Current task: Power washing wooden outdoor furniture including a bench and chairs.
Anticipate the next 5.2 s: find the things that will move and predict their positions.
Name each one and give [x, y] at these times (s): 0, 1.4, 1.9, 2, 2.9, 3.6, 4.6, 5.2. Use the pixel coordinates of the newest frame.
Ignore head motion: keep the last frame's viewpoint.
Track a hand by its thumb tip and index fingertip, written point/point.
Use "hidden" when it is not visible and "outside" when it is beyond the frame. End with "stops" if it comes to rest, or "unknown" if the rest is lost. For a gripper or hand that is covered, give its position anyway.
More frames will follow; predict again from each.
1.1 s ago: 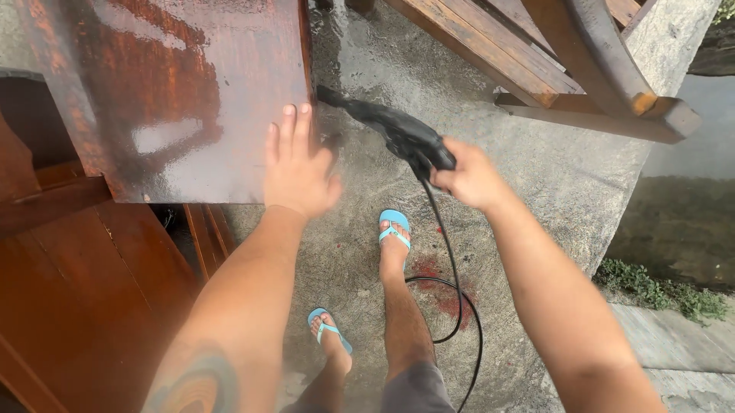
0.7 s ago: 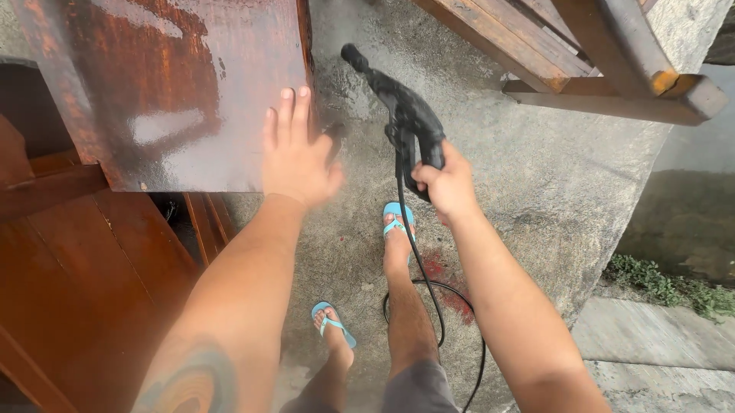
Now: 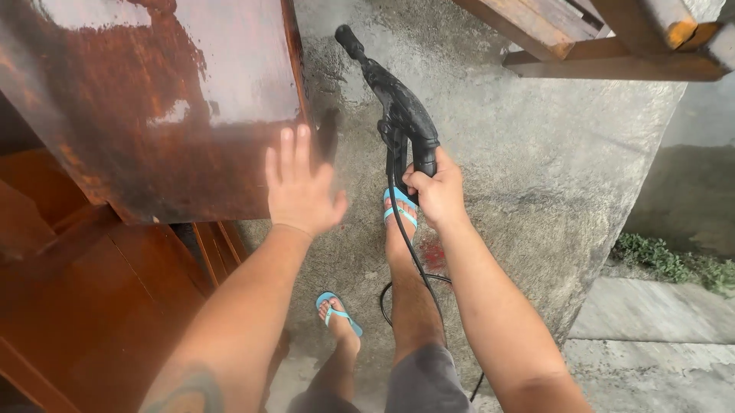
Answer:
black pressure washer spray gun with hose: [399, 106] [496, 115] [396, 101] [381, 78] outside hidden hidden hidden
left hand: [340, 193]/[324, 173] [326, 146]/[309, 135] [329, 146]/[328, 107] [328, 151]/[317, 119] [279, 99]/[254, 49] outside unknown
right hand: [408, 178]/[412, 162] [450, 158]/[472, 140] [416, 171]/[419, 147] [412, 157]/[414, 109] outside unknown

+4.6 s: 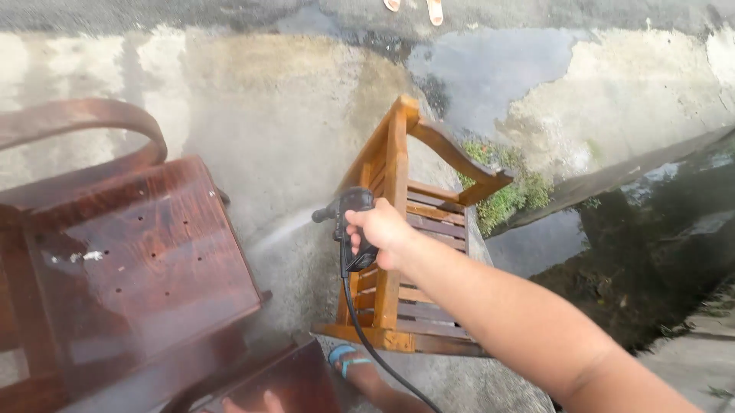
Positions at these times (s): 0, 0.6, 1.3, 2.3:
black pressure washer spray gun with hose: [351, 212] [323, 210] [632, 342] outside
right hand: [347, 215]/[353, 212] [317, 224]/[329, 214] [665, 397]/[658, 354] outside

